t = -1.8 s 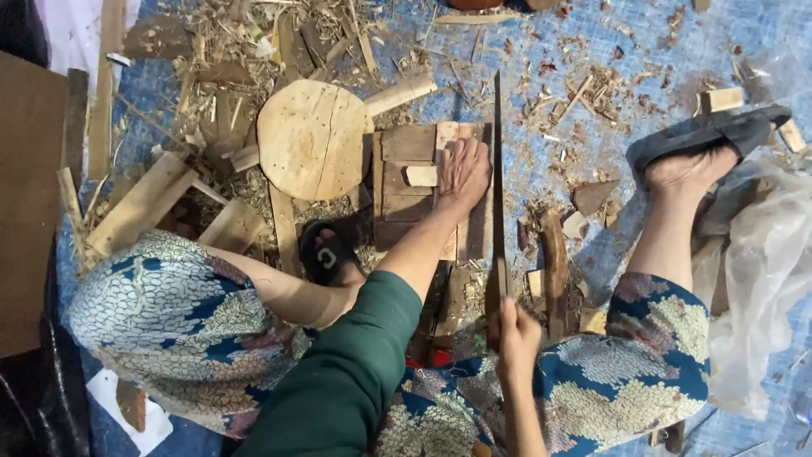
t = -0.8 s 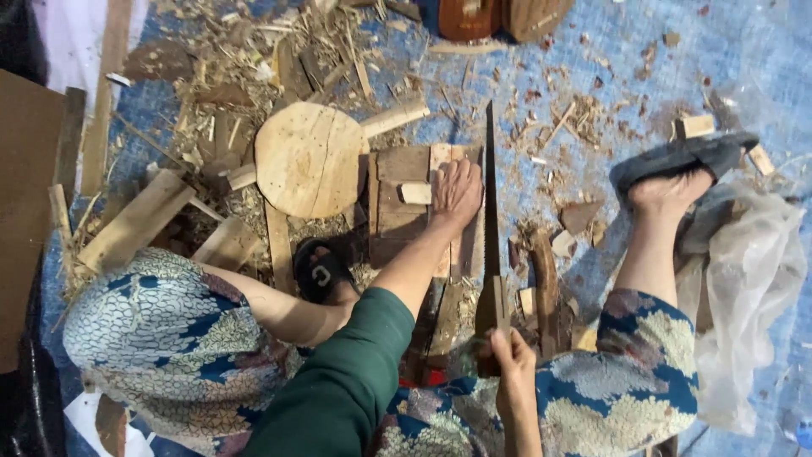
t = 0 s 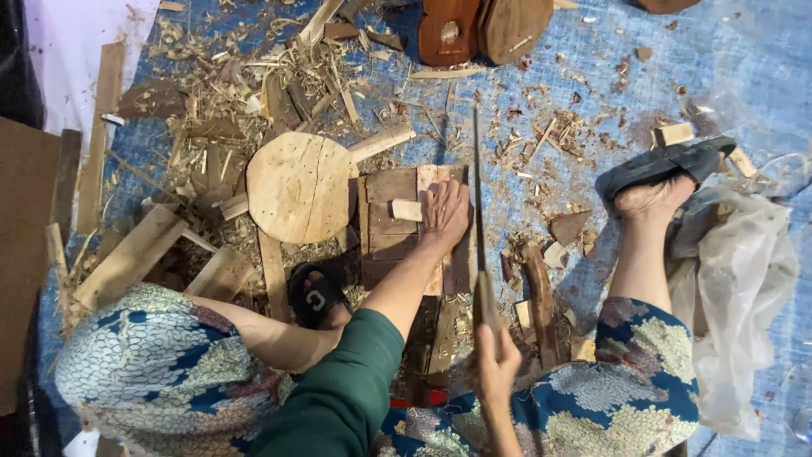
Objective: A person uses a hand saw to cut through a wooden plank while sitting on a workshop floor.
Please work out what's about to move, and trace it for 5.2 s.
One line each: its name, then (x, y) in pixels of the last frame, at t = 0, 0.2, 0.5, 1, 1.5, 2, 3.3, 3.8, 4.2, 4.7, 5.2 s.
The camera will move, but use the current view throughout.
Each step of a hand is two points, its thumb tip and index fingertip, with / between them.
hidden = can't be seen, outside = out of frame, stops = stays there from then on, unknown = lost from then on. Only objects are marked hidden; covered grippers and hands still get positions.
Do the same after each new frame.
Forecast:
hand saw with wooden handle: (481, 248) (484, 267) (484, 261) (479, 270) (481, 264) (484, 246) (483, 260) (484, 244) (483, 255) (481, 243) (510, 257)
left hand: (459, 198)/(459, 198) (464, 197)/(462, 196) (465, 195)/(461, 195) (463, 194)/(458, 197) (460, 192)/(457, 196) (462, 189)/(460, 190) (462, 189)/(459, 191) (464, 189)/(461, 189) (462, 185)/(460, 184) (463, 178)/(458, 179) (446, 242)/(438, 225)
right hand: (482, 332)/(474, 330) (493, 355)/(482, 362) (490, 351)/(479, 362) (482, 354)/(473, 374) (485, 344)/(478, 367) (489, 328)/(482, 343) (489, 338)/(481, 364) (495, 317)/(484, 344) (489, 341)/(480, 360) (492, 328)/(478, 351) (526, 347)/(507, 356)

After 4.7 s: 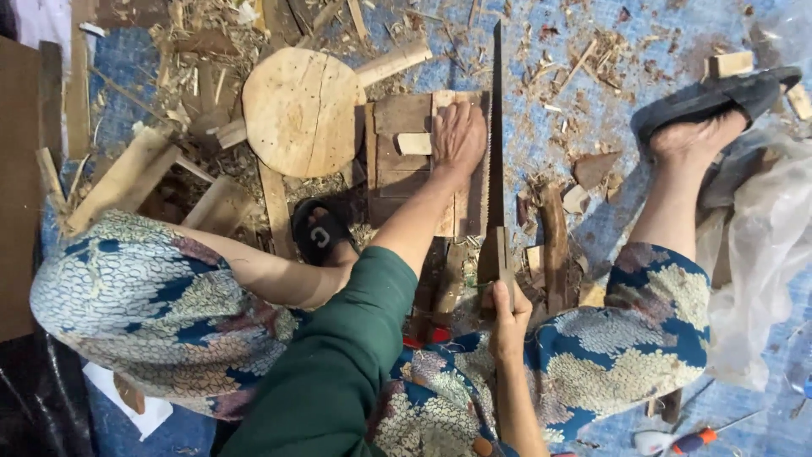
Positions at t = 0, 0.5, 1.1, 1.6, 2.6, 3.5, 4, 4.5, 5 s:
hand saw with wooden handle: (496, 190) (528, 206) (622, 194) (642, 194) (569, 203) (519, 213) (503, 210) (499, 187) (497, 188)
left hand: (480, 118)/(474, 120) (457, 190)/(450, 170) (543, 301)/(544, 283) (519, 340)/(499, 340) (528, 281)/(532, 264) (488, 144)/(482, 139) (486, 140)/(482, 136) (479, 151)/(479, 148) (475, 139)/(476, 136)
right hand: (502, 281)/(486, 304) (538, 301)/(517, 310) (627, 326)/(605, 338) (635, 309)/(613, 318) (534, 317)/(532, 317) (523, 307)/(517, 312) (506, 305)/(498, 307) (501, 275)/(494, 291) (498, 271)/(483, 278)

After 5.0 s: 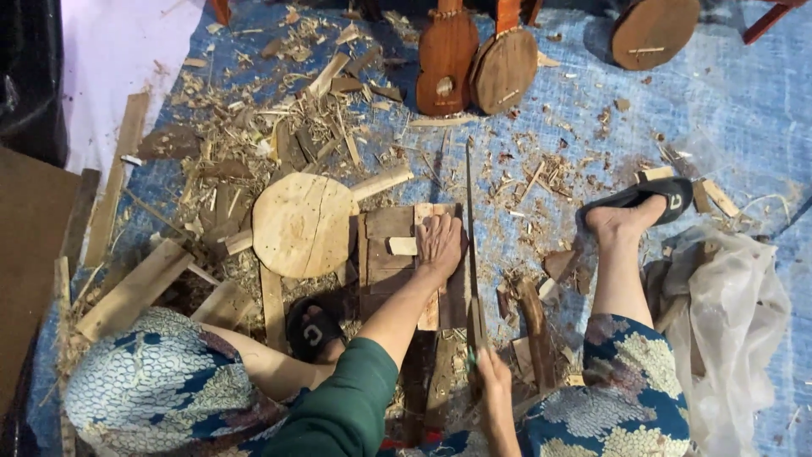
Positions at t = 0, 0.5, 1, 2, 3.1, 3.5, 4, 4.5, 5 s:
hand saw with wooden handle: (473, 273) (476, 277) (474, 275) (472, 242) (472, 291) (476, 297) stops
right hand: (480, 348)/(468, 357) (485, 358)/(474, 366) (488, 353)/(479, 365) (478, 320)/(469, 336) (486, 369)/(474, 385) (495, 389)/(489, 398) (484, 387)/(498, 380) (482, 382)/(495, 356) (478, 379)/(486, 355)

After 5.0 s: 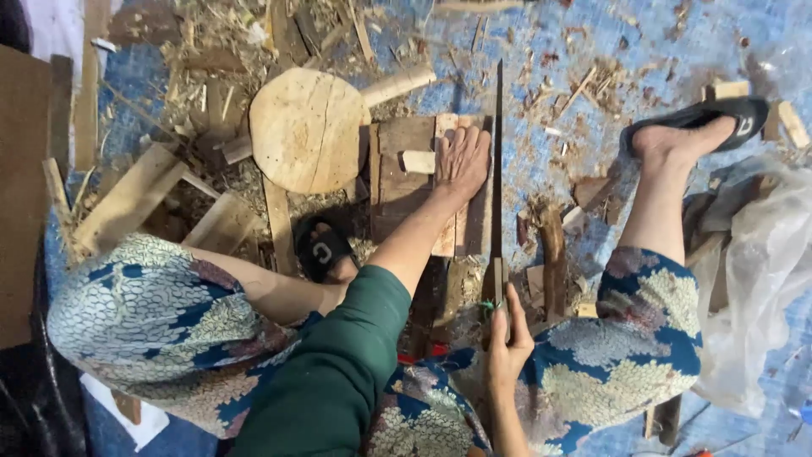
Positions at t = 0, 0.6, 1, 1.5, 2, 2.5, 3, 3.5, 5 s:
hand saw with wooden handle: (497, 222) (499, 204) (501, 220) (500, 216) (500, 195) (503, 182) (500, 225) stops
right hand: (495, 307)/(506, 283) (500, 290)/(516, 265) (502, 308)/(519, 282) (500, 297)/(516, 272) (500, 277)/(513, 252) (504, 265)/(520, 237) (502, 319)/(517, 289) (505, 318)/(520, 290) (497, 315)/(518, 286)

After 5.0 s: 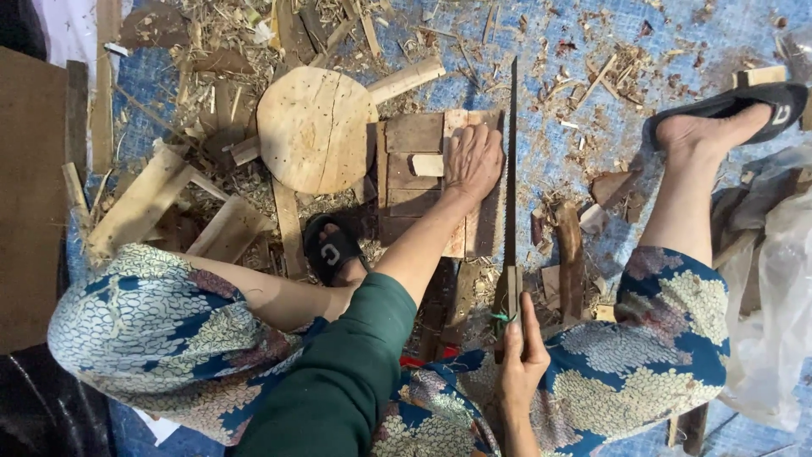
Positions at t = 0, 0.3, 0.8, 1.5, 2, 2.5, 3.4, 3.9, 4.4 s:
hand saw with wooden handle: (511, 226) (510, 192) (509, 215) (510, 182) (508, 189) (503, 205) (506, 194) (507, 195) (508, 209)
right hand: (507, 323)/(529, 293) (508, 281)/(525, 254) (505, 305)/(526, 275) (509, 275)/(522, 248) (504, 276)/(520, 249) (497, 293)/(514, 263) (504, 280)/(517, 253) (501, 281)/(519, 254) (505, 289)/(520, 261)

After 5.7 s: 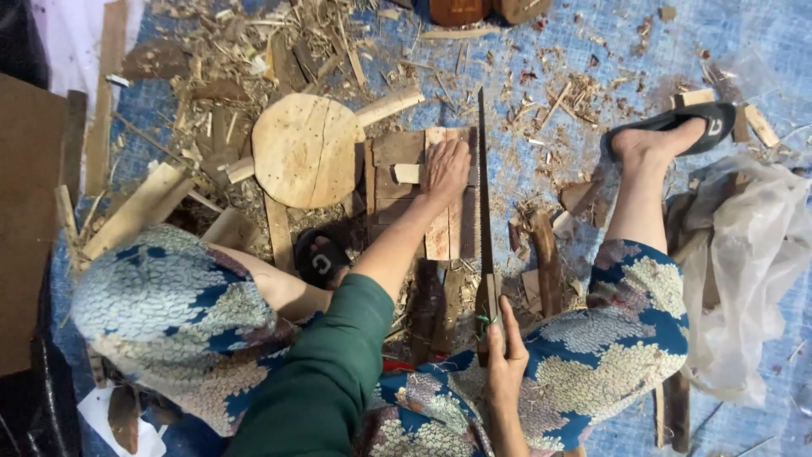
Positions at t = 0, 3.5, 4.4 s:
hand saw with wooden handle: (486, 241) (518, 236) (510, 226)
left hand: (465, 150)/(464, 152) outside (494, 149)/(490, 152)
right hand: (490, 329)/(506, 300) (519, 321)/(534, 291) (511, 305)/(524, 279)

